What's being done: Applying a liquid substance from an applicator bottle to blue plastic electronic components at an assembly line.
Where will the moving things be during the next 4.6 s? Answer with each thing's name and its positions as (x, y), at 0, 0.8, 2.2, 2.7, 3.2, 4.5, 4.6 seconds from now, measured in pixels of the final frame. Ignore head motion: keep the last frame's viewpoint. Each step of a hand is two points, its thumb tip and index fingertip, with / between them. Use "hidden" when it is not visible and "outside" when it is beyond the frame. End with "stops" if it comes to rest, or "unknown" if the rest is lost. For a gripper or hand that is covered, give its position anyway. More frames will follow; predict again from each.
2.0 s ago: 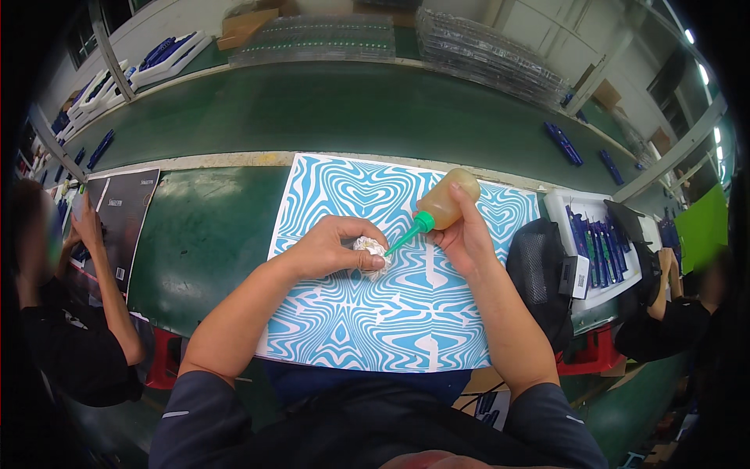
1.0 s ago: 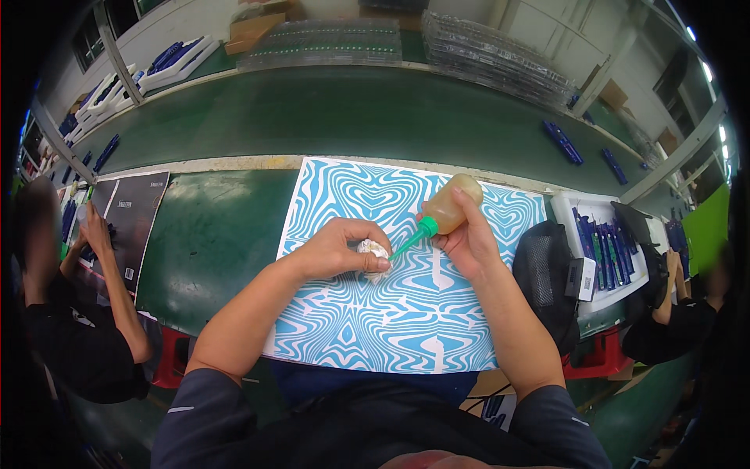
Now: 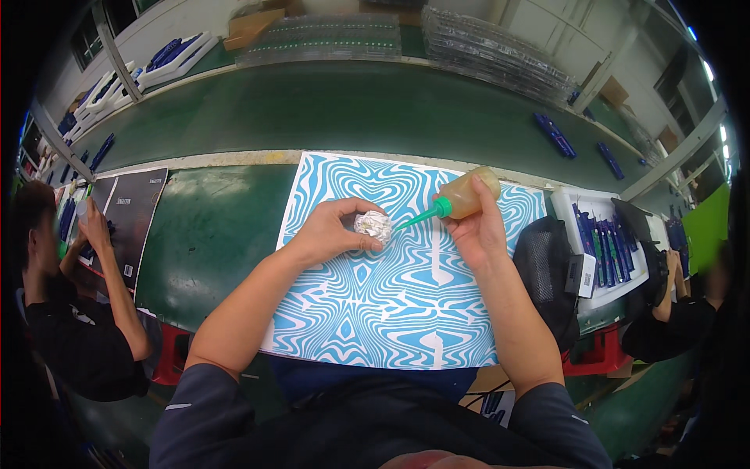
crumpled white tissue wad: (373, 229) (378, 245) (377, 244) (379, 241) (376, 248) stops
left hand: (381, 251)/(379, 218) (386, 269)/(390, 232) (388, 254)/(383, 218) (387, 254)/(382, 226) (387, 254)/(385, 241) stops
right hand: (478, 179)/(466, 181) (466, 183)/(456, 185) (461, 183)/(451, 188) stops

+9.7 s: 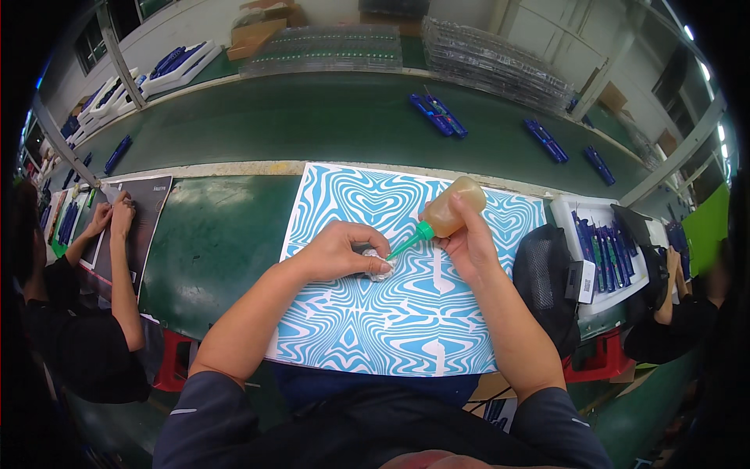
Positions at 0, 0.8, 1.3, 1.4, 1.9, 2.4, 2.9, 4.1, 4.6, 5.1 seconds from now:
crumpled white tissue wad: (376, 264) (379, 262) (377, 263) (377, 263) (378, 261) (373, 258) (383, 187) (554, 215) stops
blue plastic housing with circuit board: (438, 115) (438, 115) (438, 115) (438, 115) (438, 115) (438, 115) (438, 115) (438, 115) (409, 109) (407, 116)
left hand: (386, 271)/(383, 260) (386, 270)/(385, 257) (386, 271)/(384, 258) (385, 271)/(384, 259) (385, 272)/(384, 251) (365, 275)/(371, 248) (373, 192)/(377, 174) (427, 102)/(429, 91) (367, 124)/(363, 120) (357, 120)/(347, 126)
right hand: (457, 196)/(449, 196) (468, 192)/(457, 192) (461, 194)/(450, 195) (461, 194)/(451, 195) (467, 191)/(456, 194) (463, 191)/(450, 192) (453, 186)/(441, 185) (465, 182)/(452, 183) stops

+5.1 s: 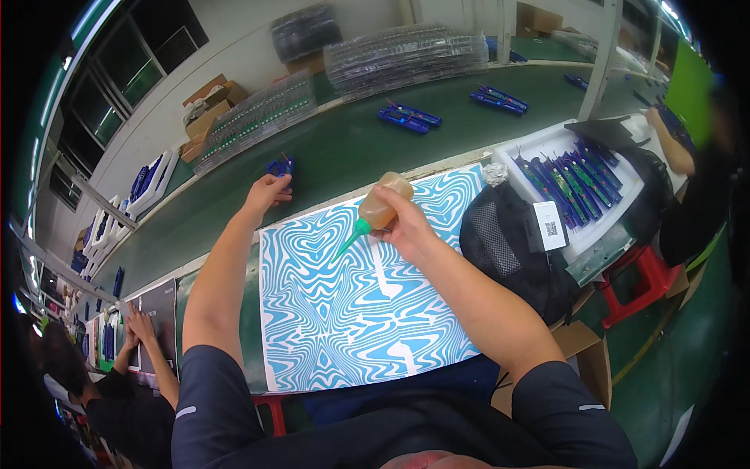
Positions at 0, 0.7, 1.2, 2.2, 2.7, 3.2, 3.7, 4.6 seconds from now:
amber squeeze bottle with green nozzle: (384, 203) (405, 180) (377, 213) (356, 237) (391, 204) (386, 208) (370, 221) (366, 224)
blue plastic housing with circuit board: (281, 171) (328, 247) (316, 255) (313, 257) (316, 257) (314, 259) (310, 263) (308, 264)
left hand: (287, 177)/(283, 185) (316, 278)/(306, 261) (326, 291)/(317, 277) (329, 296)/(319, 284) (330, 297)/(321, 283) (326, 292)/(317, 274) stops
right hand: (379, 188)/(381, 191) (411, 164)/(402, 166) (369, 206)/(381, 187) (341, 246)/(358, 209) (389, 188)/(387, 189) (382, 192)/(388, 191) (359, 213)/(374, 196) (352, 221)/(369, 196)

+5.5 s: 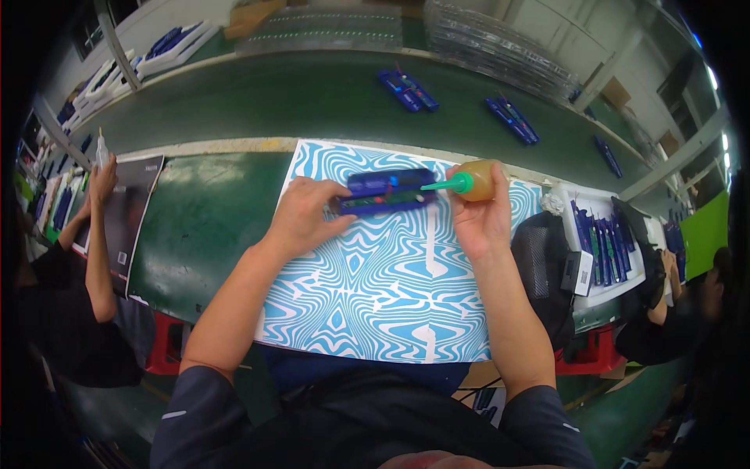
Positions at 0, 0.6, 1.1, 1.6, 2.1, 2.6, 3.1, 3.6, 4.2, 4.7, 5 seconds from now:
amber squeeze bottle with green nozzle: (478, 181) (467, 175) (467, 173) (468, 174) (468, 174) (487, 172) (484, 179) (456, 196) (482, 186) (476, 186) (466, 189)
blue plastic housing with circuit board: (387, 193) (289, 98) (280, 67) (267, 96) stops
blue plastic housing with circuit board: (408, 90) (408, 90) (408, 90) (408, 90) (393, 89) (441, 138) (411, 198) (394, 201) (401, 201) stops
left hand: (344, 219)/(342, 196) (286, 106)/(267, 106) (283, 72)/(262, 79) (345, 81)/(331, 78) (388, 119)/(376, 106) (384, 154)/(369, 143) (381, 237)/(374, 200) (380, 240)/(377, 206) (380, 240)/(376, 206) (373, 241)/(378, 207) (370, 240)/(381, 209)
right hand: (500, 166)/(476, 165) (487, 162)/(465, 161) (488, 160)/(465, 159) (488, 161)/(464, 161) (485, 160)/(464, 157) (505, 161)/(484, 157) (494, 171)/(489, 159) (450, 193)/(457, 171) (491, 175)/(486, 163) (485, 173)/(482, 165) (467, 180)/(471, 165)

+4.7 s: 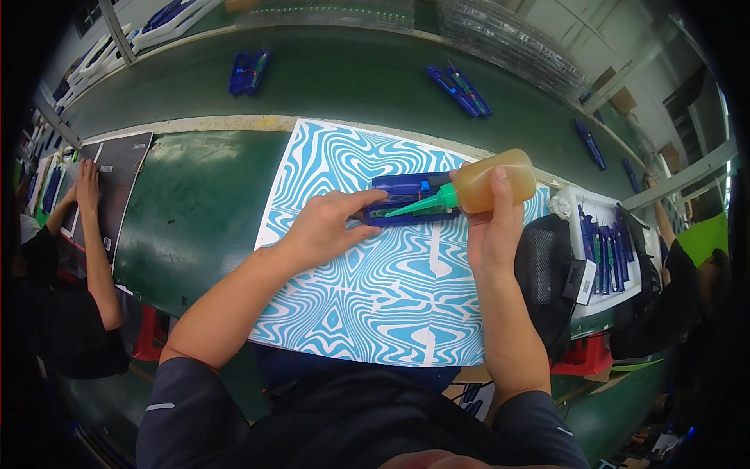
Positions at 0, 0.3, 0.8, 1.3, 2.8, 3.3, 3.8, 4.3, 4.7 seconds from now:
amber squeeze bottle with green nozzle: (490, 183) (479, 186) (472, 188) (474, 188) (480, 169) (484, 169) (488, 169) (516, 169) (502, 178)
blue plastic housing with circuit board: (410, 199) (408, 199) (409, 200) (409, 200) (313, 61) (297, 66) stops
blue plastic housing with circuit board: (458, 90) (458, 90) (458, 90) (458, 90) (458, 90) (371, 69) (353, 70) (388, 171) (404, 191)
left hand: (374, 234)/(381, 197) (370, 232)/(384, 200) (370, 231)/(385, 200) (370, 231)/(384, 198) (326, 79)/(309, 67) (418, 106)/(412, 89) (393, 92)/(375, 96) (368, 193)/(361, 179) (378, 227)/(378, 185)
right hand: (502, 172)/(496, 161) (483, 177)/(485, 160) (470, 183)/(478, 162) (470, 182)/(480, 163) (498, 157)/(474, 153) (505, 158)/(481, 152) (512, 157)/(485, 152) (538, 161)/(515, 150) (516, 170)/(509, 156)

